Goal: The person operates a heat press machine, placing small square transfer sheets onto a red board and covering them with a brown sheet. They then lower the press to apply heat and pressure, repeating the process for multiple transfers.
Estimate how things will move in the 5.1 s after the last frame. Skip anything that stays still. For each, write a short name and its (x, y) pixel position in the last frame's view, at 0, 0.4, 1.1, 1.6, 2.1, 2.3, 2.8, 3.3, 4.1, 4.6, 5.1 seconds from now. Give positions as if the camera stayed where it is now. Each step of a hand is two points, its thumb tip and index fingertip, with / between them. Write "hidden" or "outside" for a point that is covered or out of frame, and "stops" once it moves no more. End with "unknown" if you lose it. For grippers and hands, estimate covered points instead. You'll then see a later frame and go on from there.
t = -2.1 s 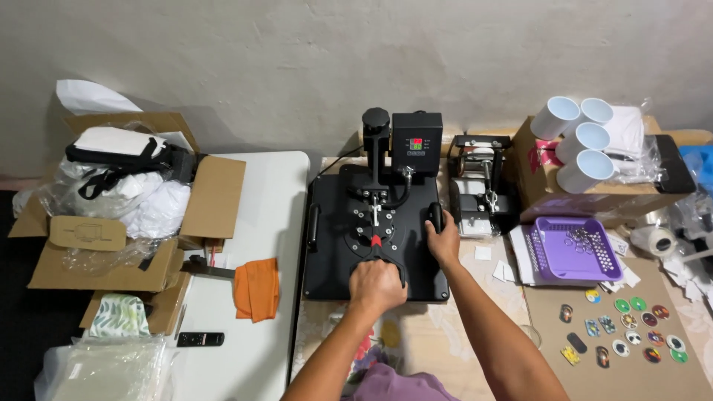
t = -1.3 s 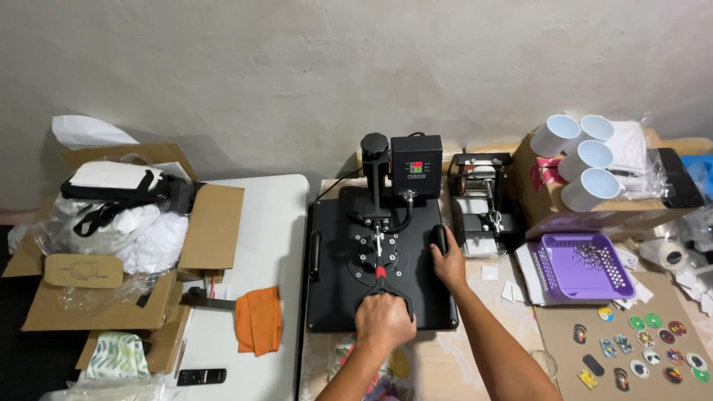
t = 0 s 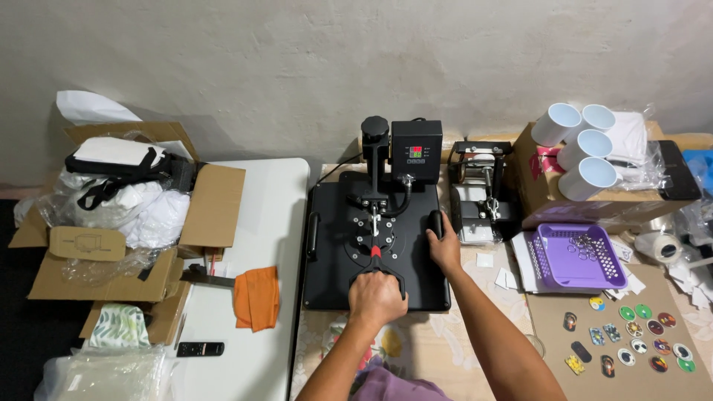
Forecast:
right hand: (428, 228)/(443, 208) (427, 228)/(442, 209) (426, 229)/(441, 209) (427, 229)/(442, 210) (425, 229)/(440, 209) (425, 229)/(440, 209) (427, 229)/(442, 213) (426, 229)/(441, 208) (428, 227)/(442, 212) (438, 217)/(411, 246) (436, 197)/(406, 215)

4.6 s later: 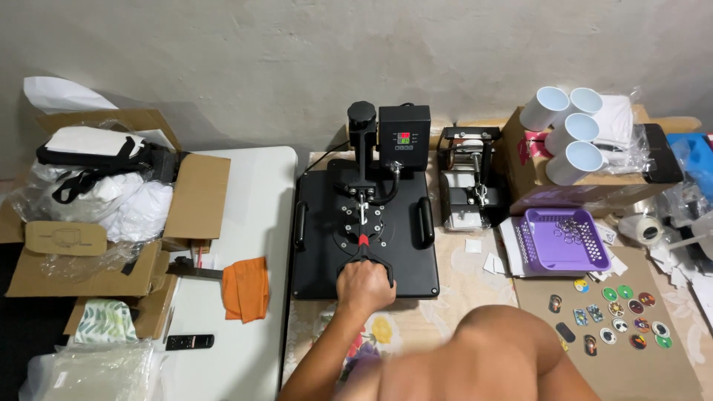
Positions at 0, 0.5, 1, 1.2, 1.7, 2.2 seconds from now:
right hand: (425, 206)/(399, 236) (423, 185)/(393, 204) (424, 173)/(391, 178) (430, 194)/(426, 189) (419, 214)/(434, 197) (419, 217)/(434, 200)

